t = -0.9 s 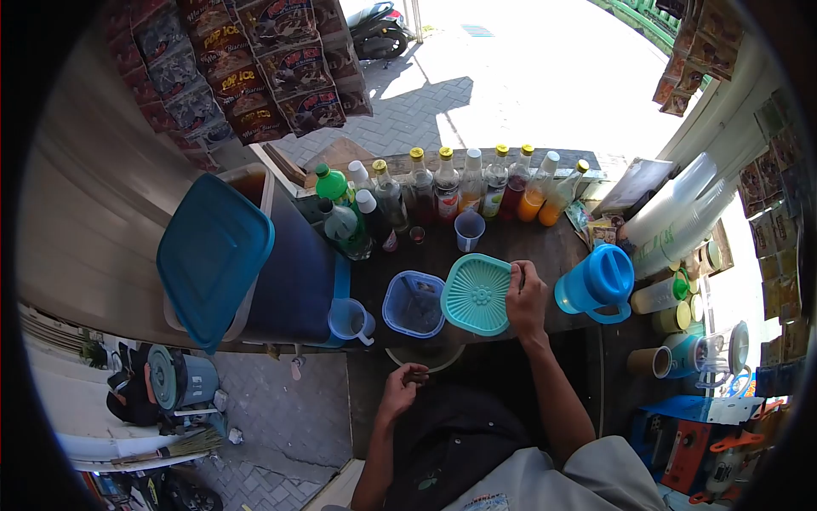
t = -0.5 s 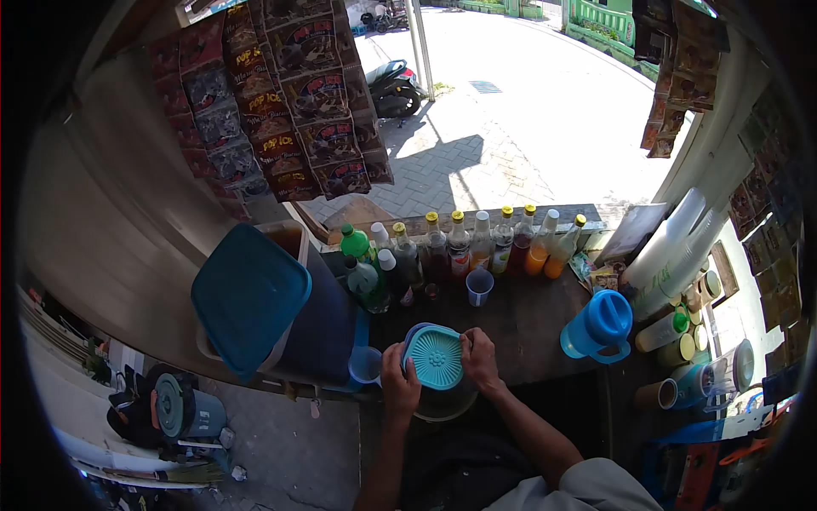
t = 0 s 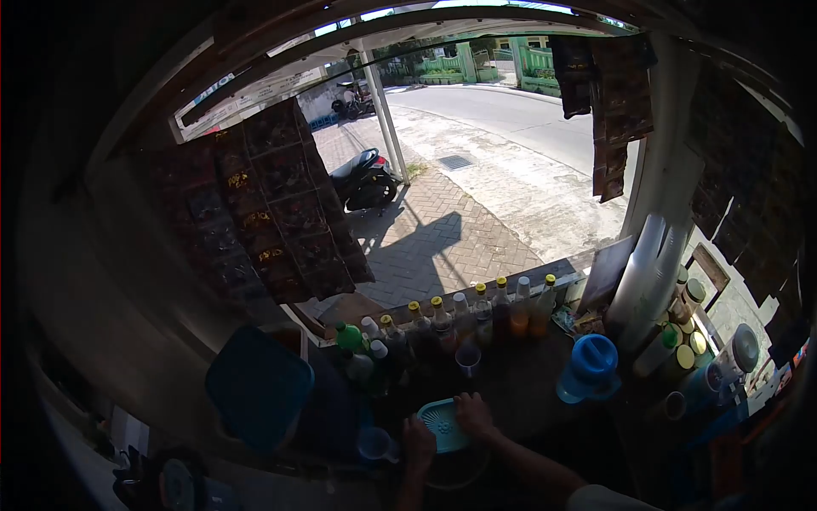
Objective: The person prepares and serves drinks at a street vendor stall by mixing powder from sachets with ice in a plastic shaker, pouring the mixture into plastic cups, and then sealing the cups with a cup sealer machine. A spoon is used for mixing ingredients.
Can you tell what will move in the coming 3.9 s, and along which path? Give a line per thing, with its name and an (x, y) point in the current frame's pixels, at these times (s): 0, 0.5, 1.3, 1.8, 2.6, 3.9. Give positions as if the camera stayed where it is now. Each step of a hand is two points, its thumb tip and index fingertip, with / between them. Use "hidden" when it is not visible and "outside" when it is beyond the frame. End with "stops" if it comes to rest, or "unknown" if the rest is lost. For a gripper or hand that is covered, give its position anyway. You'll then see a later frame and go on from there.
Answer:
teal ribbed plastic lid: (443, 425) (450, 426) (451, 427) (456, 424) (458, 426) (384, 401)
left hand: (421, 421)/(419, 418) (446, 405)/(423, 393) (448, 407)/(431, 397) (470, 417)/(446, 394) (462, 412)/(442, 390) (405, 498)/(402, 497)
right hand: (457, 398)/(461, 402) (455, 404)/(458, 404) (456, 402)/(460, 406) (460, 400)/(459, 398) (493, 399)/(482, 405) (412, 406)/(411, 410)

